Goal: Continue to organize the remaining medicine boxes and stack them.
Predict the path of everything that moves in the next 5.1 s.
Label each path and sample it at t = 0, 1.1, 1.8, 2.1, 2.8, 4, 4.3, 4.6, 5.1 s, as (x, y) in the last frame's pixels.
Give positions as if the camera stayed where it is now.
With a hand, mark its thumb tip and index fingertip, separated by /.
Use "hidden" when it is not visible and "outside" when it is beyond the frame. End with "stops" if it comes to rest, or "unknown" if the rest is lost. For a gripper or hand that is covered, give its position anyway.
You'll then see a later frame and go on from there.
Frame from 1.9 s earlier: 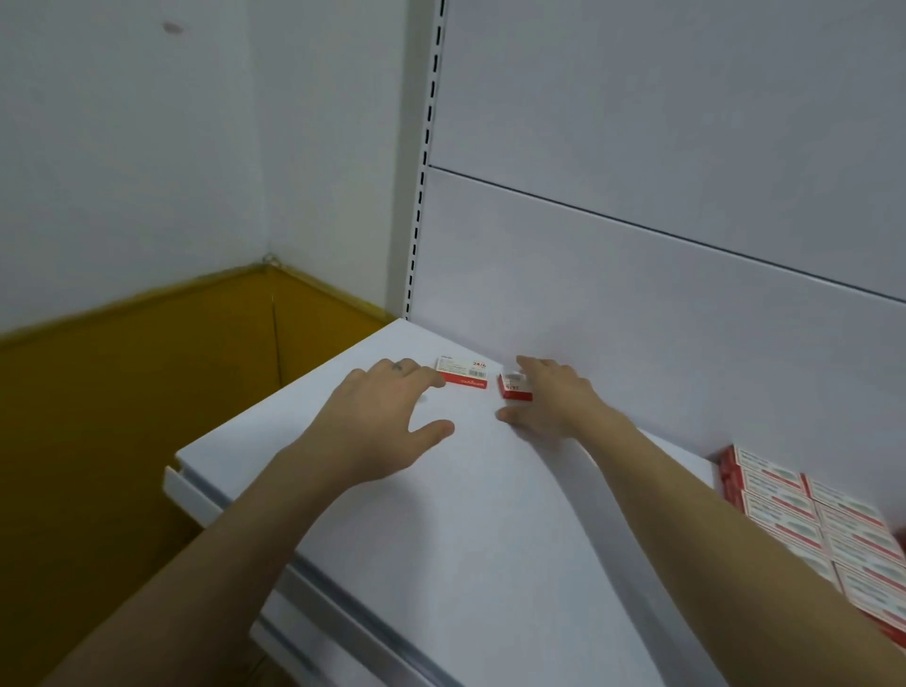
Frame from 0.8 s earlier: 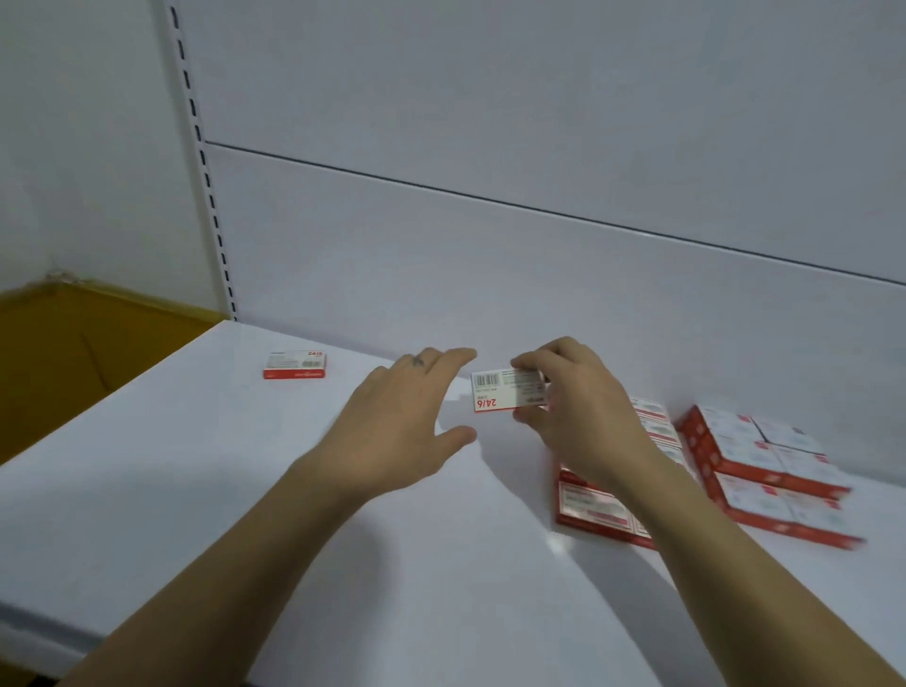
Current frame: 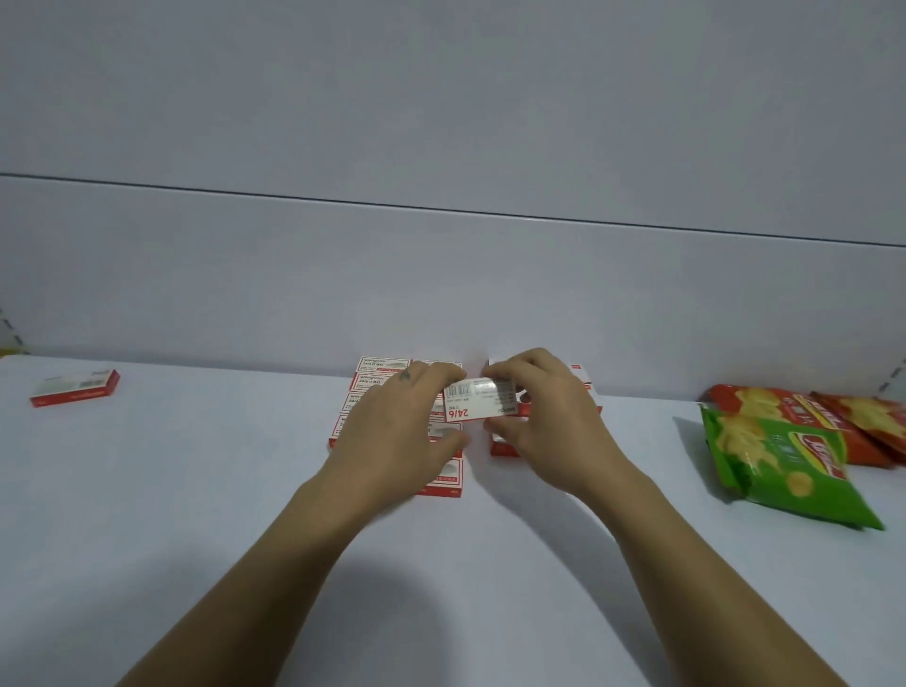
small red and white medicine box: (480, 399) (466, 433) (457, 455) (472, 423) (448, 417) (348, 460) (352, 462) (341, 460) (341, 460)
left hand: (467, 429)/(464, 374) (440, 404)/(453, 421) (459, 430)/(470, 421) (482, 469)/(462, 399) (423, 432)/(430, 381) (330, 488)/(324, 425) (336, 487)/(324, 420) (296, 476)/(289, 410) (76, 467)/(64, 413)
right hand: (486, 421)/(481, 370) (489, 419)/(478, 418) (469, 437)/(475, 411) (496, 423)/(496, 392) (460, 441)/(460, 394) (363, 468)/(357, 447) (368, 468)/(362, 454) (334, 463)/(335, 409) (142, 455)/(156, 380)

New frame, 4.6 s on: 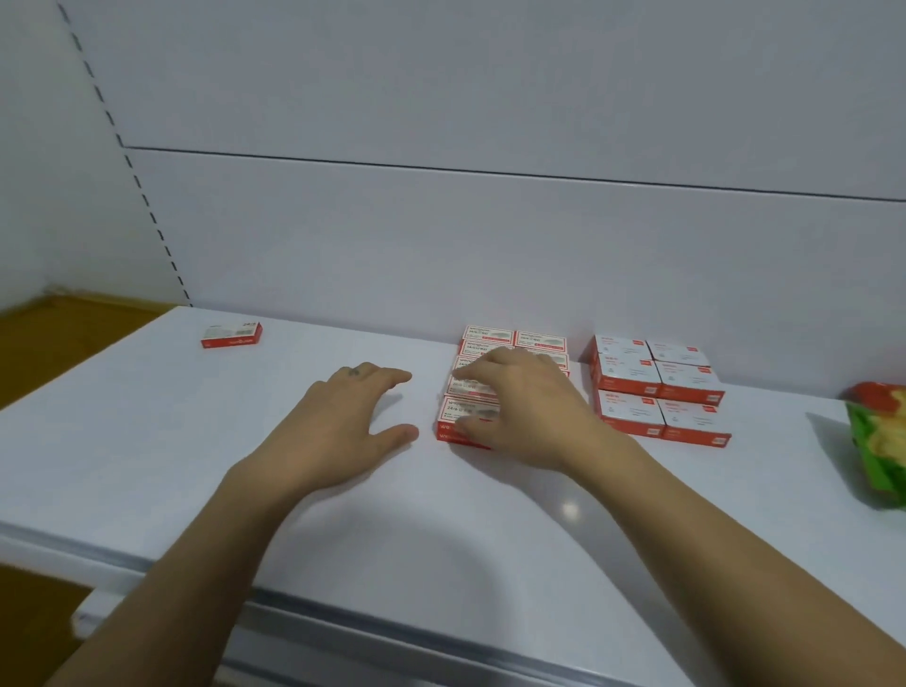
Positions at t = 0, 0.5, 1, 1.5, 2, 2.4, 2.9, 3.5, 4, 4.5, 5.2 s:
small red and white medicine box: (231, 334) (231, 334) (231, 334) (218, 342) (277, 328) (450, 327) (583, 362) (587, 384) (600, 395) (595, 388) (605, 381)
left hand: (417, 423)/(410, 364) (245, 395)/(233, 351) (116, 372)/(111, 338) (109, 373)/(107, 336) (218, 351)/(208, 306) (418, 360)/(408, 287) (576, 390)/(580, 330) (588, 408)/(585, 360) (617, 421)/(612, 372) (580, 404)/(587, 349) (610, 420)/(592, 363)
right hand: (453, 414)/(451, 366) (291, 391)/(299, 330) (216, 359)/(233, 319) (222, 353)/(246, 341) (291, 339)/(277, 310) (460, 350)/(446, 308) (601, 384)/(586, 340) (585, 401)/(587, 352) (629, 395)/(587, 356) (610, 382)/(602, 369) (601, 381)/(620, 357)

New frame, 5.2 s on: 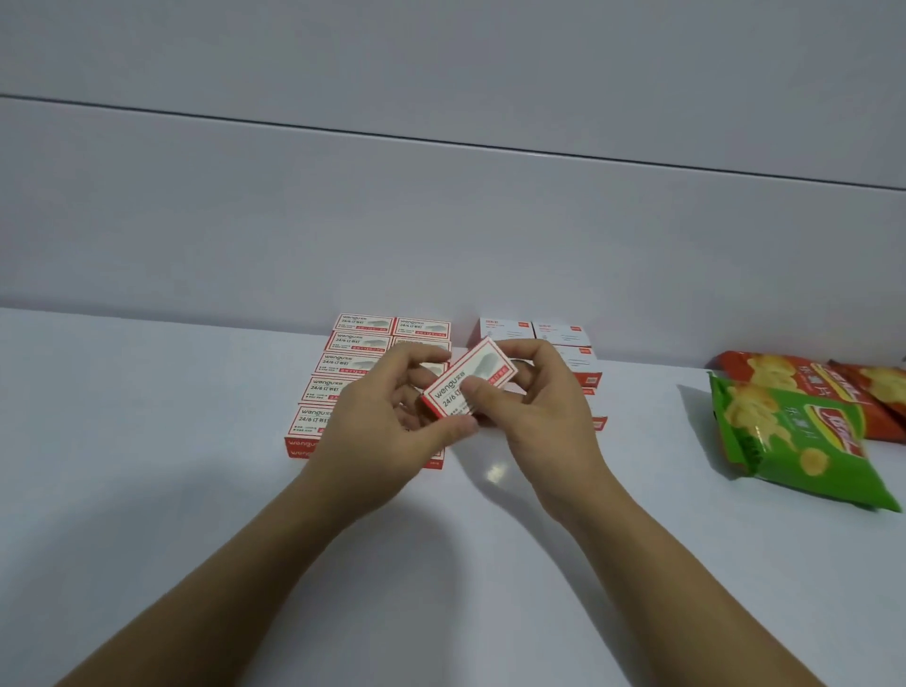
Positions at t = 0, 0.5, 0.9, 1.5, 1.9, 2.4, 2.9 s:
small red and white medicine box: (470, 380) (449, 396) (441, 399) (415, 436) stops
left hand: (475, 425)/(455, 361) (465, 432)/(457, 366) (448, 426)/(460, 369) (421, 455)/(433, 415) (417, 444)/(431, 414) (418, 444)/(433, 410) (420, 438)/(422, 392)
right hand: (466, 380)/(488, 351) (473, 378)/(468, 359) (459, 384)/(456, 372) (503, 358)/(492, 354) (497, 363)/(487, 360) (465, 396)/(464, 394) (454, 417)/(457, 379)

